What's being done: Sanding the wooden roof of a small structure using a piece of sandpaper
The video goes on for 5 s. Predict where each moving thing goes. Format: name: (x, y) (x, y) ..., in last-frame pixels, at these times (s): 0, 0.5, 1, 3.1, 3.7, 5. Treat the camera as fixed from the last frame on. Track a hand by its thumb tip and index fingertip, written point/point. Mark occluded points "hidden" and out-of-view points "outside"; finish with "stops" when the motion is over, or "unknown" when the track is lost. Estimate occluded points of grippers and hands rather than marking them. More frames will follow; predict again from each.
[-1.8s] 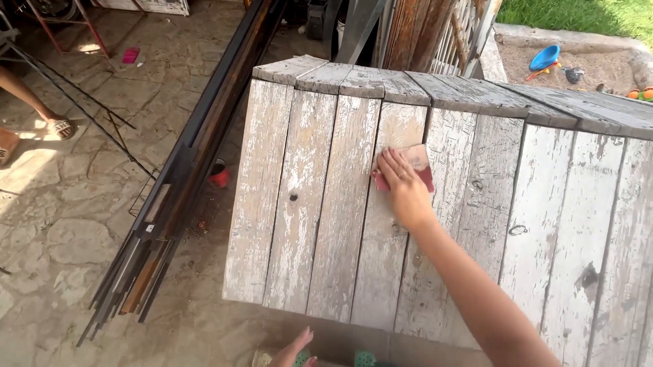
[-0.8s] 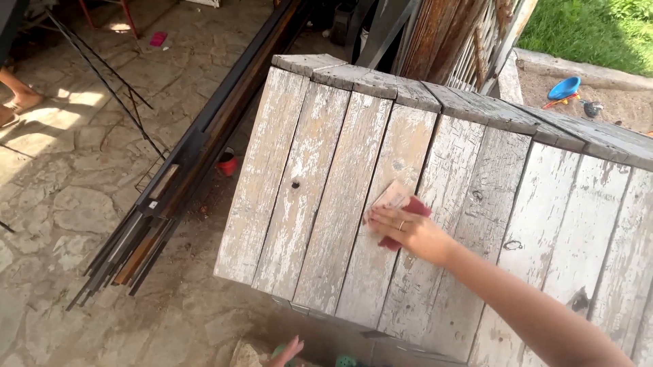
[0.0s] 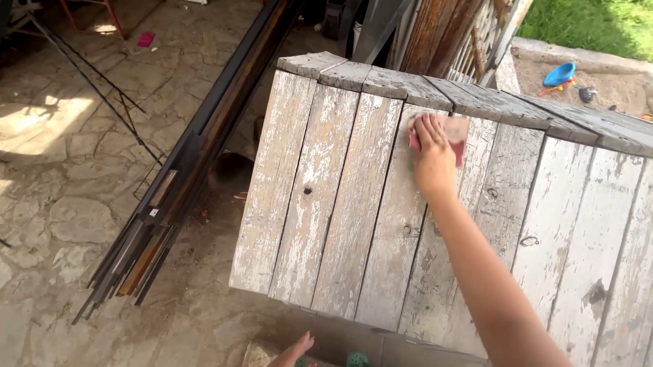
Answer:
red and beige sandpaper: (441, 138) (438, 151) (429, 137) (397, 263) (405, 265) (391, 270)
left hand: (308, 341)/(310, 337) (300, 353)/(297, 316) (294, 330)/(299, 325) outside outside outside
right hand: (415, 138)/(419, 120) (411, 149)/(414, 131) (405, 139)/(406, 123) (404, 283)/(368, 276) (404, 299)/(379, 297) (399, 301)/(370, 299)

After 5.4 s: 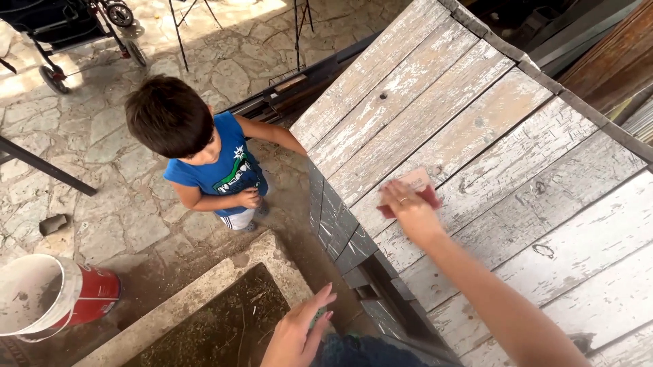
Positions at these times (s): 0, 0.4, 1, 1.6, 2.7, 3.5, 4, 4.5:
red and beige sandpaper: (411, 193) (394, 206) (422, 216) (419, 199) (433, 165) (420, 197) (447, 191) (432, 195)
left hand: (326, 317)/(329, 281) (324, 322)/(325, 285) (326, 326)/(328, 290) (315, 327)/(313, 289) unknown
right hand: (400, 211)/(378, 194) (399, 218)/(380, 199) (427, 236)/(389, 213) (415, 221)/(388, 196) (414, 194)/(409, 185) (412, 219)/(391, 202) (445, 215)/(416, 191) (427, 220)/(401, 199)

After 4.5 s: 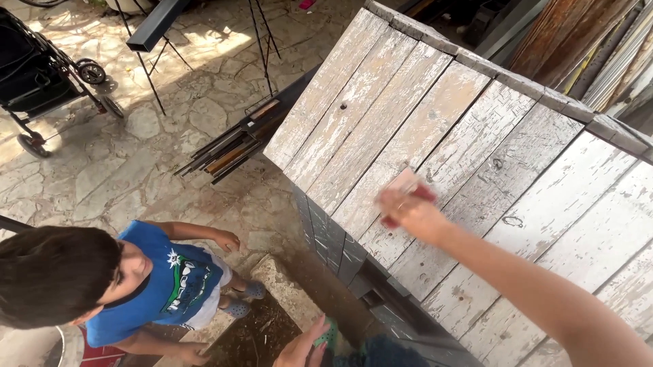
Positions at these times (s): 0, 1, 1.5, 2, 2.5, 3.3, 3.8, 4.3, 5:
red and beige sandpaper: (406, 195) (370, 219) (394, 172) (420, 154) (455, 129) (461, 99) (454, 104) (465, 120) (472, 113)
left hand: (328, 324)/(329, 323) (329, 344)/(327, 305) (332, 348)/(326, 308) (343, 344)/(345, 308) (346, 357)/(338, 316) (331, 279)/(336, 296) (320, 265)/(326, 285) (322, 275)/(327, 296) (339, 289)/(337, 254)
right hand: (407, 219)/(378, 203) (376, 232)/(354, 224) (383, 197)/(373, 188) (422, 185)/(402, 171) (428, 157)/(423, 146) (449, 118)/(440, 111) (448, 128)/(430, 119) (440, 139)/(438, 131) (451, 132)/(444, 114)

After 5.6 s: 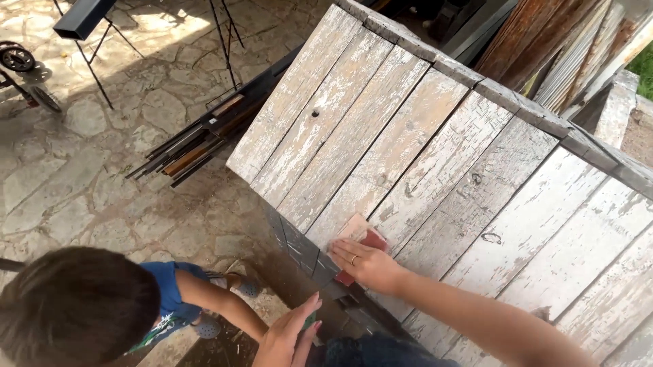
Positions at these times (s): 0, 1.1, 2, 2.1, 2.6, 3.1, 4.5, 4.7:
red and beige sandpaper: (358, 245) (339, 230) (433, 129) (361, 206) (357, 220) (363, 224) (409, 185) (405, 196)
left hand: (318, 326)/(318, 288) outside/(298, 352) outside/(290, 337) (294, 360)/(292, 329) (301, 334)/(303, 302) (300, 342)/(294, 301) (310, 362)/(301, 315) (307, 335)/(308, 333)
right hand: (359, 263)/(328, 255) (339, 247)/(324, 234) (431, 152)/(423, 147) (361, 214)/(373, 223) (339, 244)/(330, 228) (367, 246)/(337, 232) (401, 198)/(388, 191) (389, 215)/(394, 206)

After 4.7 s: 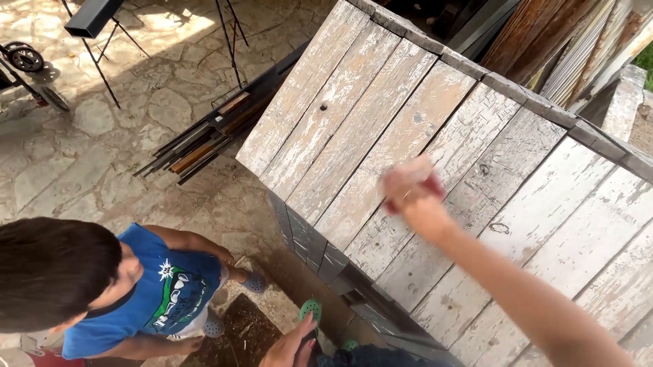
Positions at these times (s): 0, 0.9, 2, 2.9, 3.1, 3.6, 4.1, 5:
red and beige sandpaper: (412, 183) (401, 144) (328, 291) (410, 104) (402, 113) (456, 77) (373, 158) (341, 233)
right hand: (397, 202)/(401, 194) (388, 143)/(379, 151) (334, 268)/(324, 262) (409, 108)/(406, 100) (403, 107)/(395, 87) (432, 89)/(430, 93) (372, 166)/(350, 158) (344, 245)/(316, 237)

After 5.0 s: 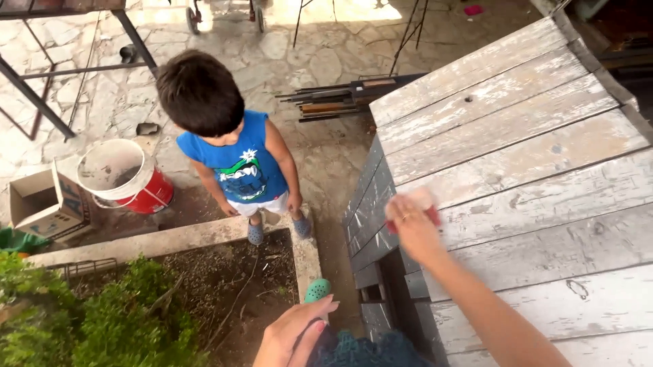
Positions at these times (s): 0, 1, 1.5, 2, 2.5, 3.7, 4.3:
red and beige sandpaper: (412, 210) (497, 193) (419, 212) (418, 202) (375, 226) (393, 206) (379, 203)
left hand: (322, 318)/(334, 292) (347, 258)/(353, 224) (355, 227)/(362, 193) (341, 235)/(349, 200) (352, 215)/(365, 186) (367, 204)/(377, 179) (379, 216)/(387, 213)
right hand: (409, 222)/(390, 199) (482, 214)/(472, 185) (426, 228)/(405, 202) (416, 214)/(398, 200) (359, 236)/(351, 219) (389, 217)/(390, 211) (398, 214)/(397, 205)

